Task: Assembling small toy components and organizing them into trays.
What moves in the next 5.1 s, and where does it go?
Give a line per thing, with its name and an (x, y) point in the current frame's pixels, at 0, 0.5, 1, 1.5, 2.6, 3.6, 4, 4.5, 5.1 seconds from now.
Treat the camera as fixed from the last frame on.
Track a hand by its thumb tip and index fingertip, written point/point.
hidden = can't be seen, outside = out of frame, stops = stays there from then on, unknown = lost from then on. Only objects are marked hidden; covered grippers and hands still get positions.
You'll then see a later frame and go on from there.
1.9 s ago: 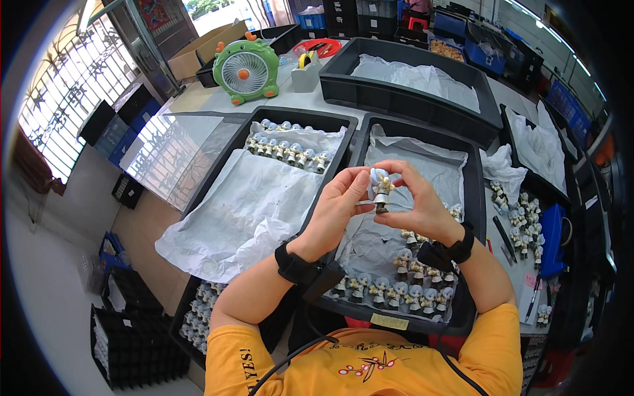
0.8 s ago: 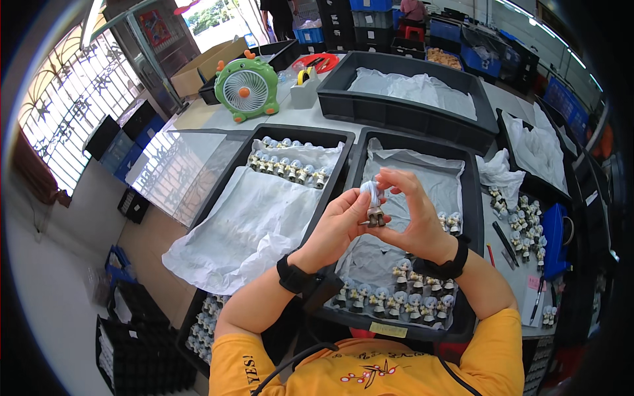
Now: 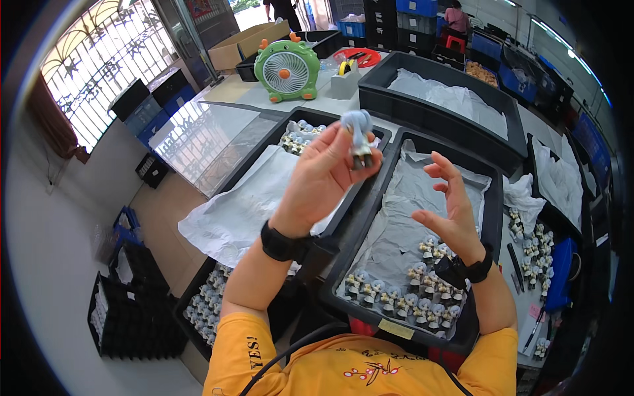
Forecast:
blue-haired toy figurine: (359, 139) (273, 155) hidden hidden (257, 178) stops
blue-haired toy figurine: (428, 247) (428, 247) (428, 247) (428, 247) (428, 247) (406, 210) (402, 207) stops
left hand: (340, 130)/(364, 124) (278, 162)/(271, 162) (262, 176)/(260, 174) (260, 171)/(261, 169) (280, 267)/(284, 249) (398, 198)/(407, 185) (393, 192)/(400, 175) (392, 192)/(397, 173) (399, 201)/(396, 171)
right hand: (415, 215)/(435, 155) (415, 206)/(422, 167) (413, 209)/(412, 182) (410, 213)/(407, 192) (411, 219)/(409, 204) (405, 221)/(410, 180) (396, 238)/(407, 180) stops

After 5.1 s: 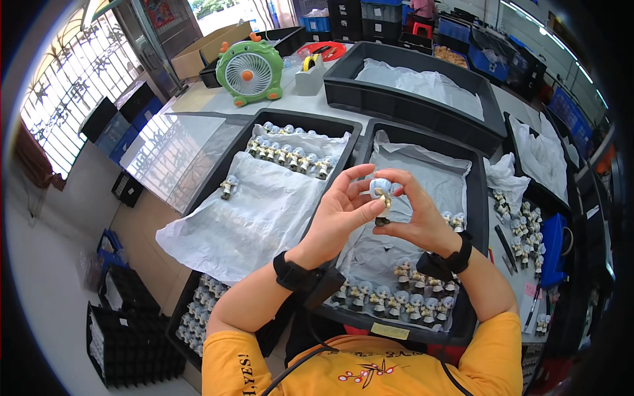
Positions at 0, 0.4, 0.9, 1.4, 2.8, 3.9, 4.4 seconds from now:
blue-haired toy figurine: (381, 201) (380, 201) (382, 197) (382, 199) (394, 203) hidden (240, 185)
left hand: (378, 199)/(372, 166) (383, 206)/(374, 170) (371, 193)/(372, 171) (365, 188)/(375, 182) (379, 196)/(396, 170) (239, 182)/(232, 176) (238, 187)/(234, 178)
right hand: (378, 233)/(383, 177) (378, 233)/(382, 178) (380, 227)/(393, 168) (380, 226)/(396, 161) (381, 235)/(403, 161) (393, 201)/(397, 172) (413, 179)/(416, 162)

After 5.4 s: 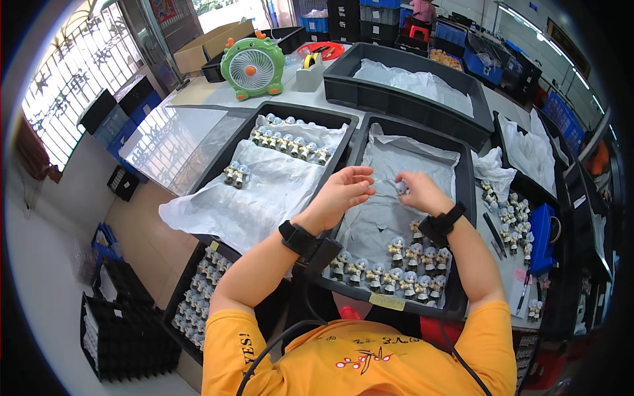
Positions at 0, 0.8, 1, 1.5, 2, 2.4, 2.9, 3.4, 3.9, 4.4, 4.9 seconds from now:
blue-haired toy figurine: (402, 188) (382, 175) (380, 176) (378, 176) (376, 175) (373, 177) (374, 175) (379, 175) (379, 177) (373, 177) (370, 179)
left hand: (369, 182)/(372, 172) (373, 183)/(373, 162) (375, 187)/(371, 163) (373, 185)/(369, 164) (371, 179)/(369, 163) (363, 170)/(363, 162) (367, 175)/(365, 159) (362, 175)/(368, 163) (359, 172)/(370, 164) (364, 174)/(371, 157) (364, 176)/(366, 162)
right hand: (404, 202)/(398, 180) (375, 205)/(380, 155) (372, 205)/(378, 156) (373, 202)/(379, 156) (375, 200)/(380, 155) (376, 204)/(377, 157) (377, 200)/(387, 145) (378, 201)/(392, 145) (374, 205)/(385, 152) (374, 215)/(376, 199) (377, 212)/(378, 199)

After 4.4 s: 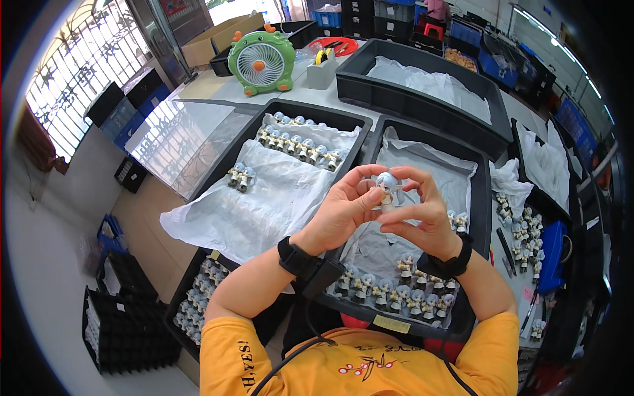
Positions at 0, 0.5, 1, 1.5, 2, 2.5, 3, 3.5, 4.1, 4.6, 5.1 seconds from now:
blue-haired toy figurine: (387, 193) (384, 195) (382, 206) (384, 213) (400, 221) (404, 224) (402, 226) (401, 228) (405, 230) (403, 230) (409, 230)
small red sanding pad: hidden hidden hidden hidden (521, 245) (425, 254) (414, 242) (413, 242) (409, 246) stops
left hand: (377, 187)/(386, 167) (377, 189)/(379, 172) (375, 195)/(380, 182) (382, 203)/(389, 193) (395, 209)/(401, 198) (400, 216)/(406, 202) (403, 219)/(408, 207) (402, 220)/(409, 207) (406, 225)/(411, 212) stops
right hand: (386, 231)/(388, 215) (389, 228)/(391, 215) (525, 196)/(523, 193) (509, 261)/(511, 261) (524, 248)/(522, 246) (421, 263)/(423, 244) (418, 245)/(420, 238) (416, 244)/(414, 238) (413, 248)/(413, 242) stops

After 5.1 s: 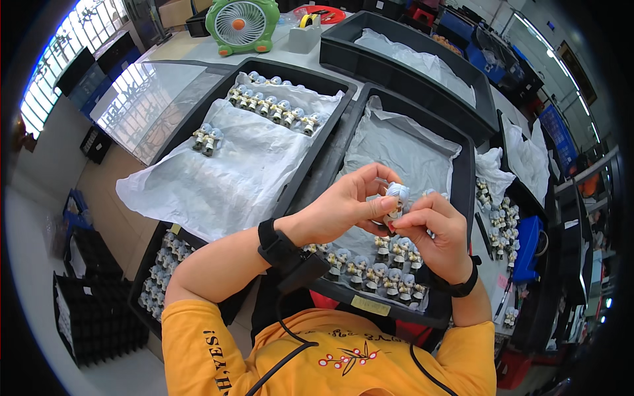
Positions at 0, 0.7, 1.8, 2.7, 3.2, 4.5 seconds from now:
blue-haired toy figurine: (395, 206) (394, 203) (389, 188) (391, 192) (390, 192) (403, 196)
small red sanding pad: (395, 226) (409, 211) (422, 202) (418, 205) (417, 204) hidden
left hand: (395, 199)/(399, 185) (391, 191)/(397, 182) (386, 190)/(386, 172) (392, 202)/(387, 178) (391, 202)/(387, 179) (395, 192)/(408, 173)
right hand: (400, 227)/(402, 222) (412, 216)/(415, 210) (402, 210)/(406, 197) (401, 207)/(408, 199) (401, 208)/(408, 202) (483, 214)/(485, 207)

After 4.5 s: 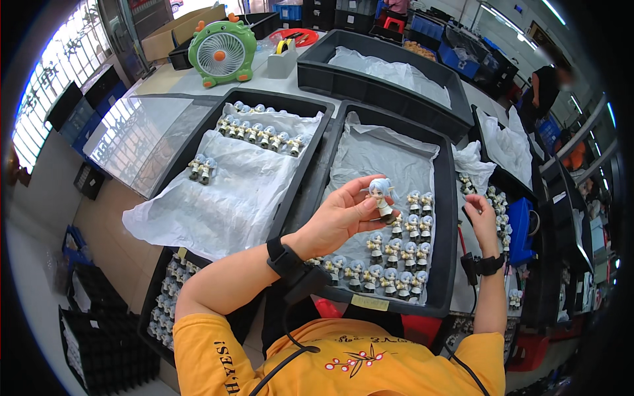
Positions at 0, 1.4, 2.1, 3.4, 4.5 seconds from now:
blue-haired toy figurine: (382, 199) (521, 204) (562, 287) hidden hidden
blue-haired toy figurine: (413, 201) (413, 201) (413, 201) (413, 201) (397, 182)
left hand: (374, 196)/(385, 178) (347, 208)/(347, 183) (337, 184)/(334, 173) (381, 207)/(375, 196) (364, 189)/(371, 171)
right hand: (467, 205)/(469, 198) (516, 219)/(531, 194) (560, 297)/(567, 284) (573, 276)/(577, 272) (397, 193)/(390, 170)

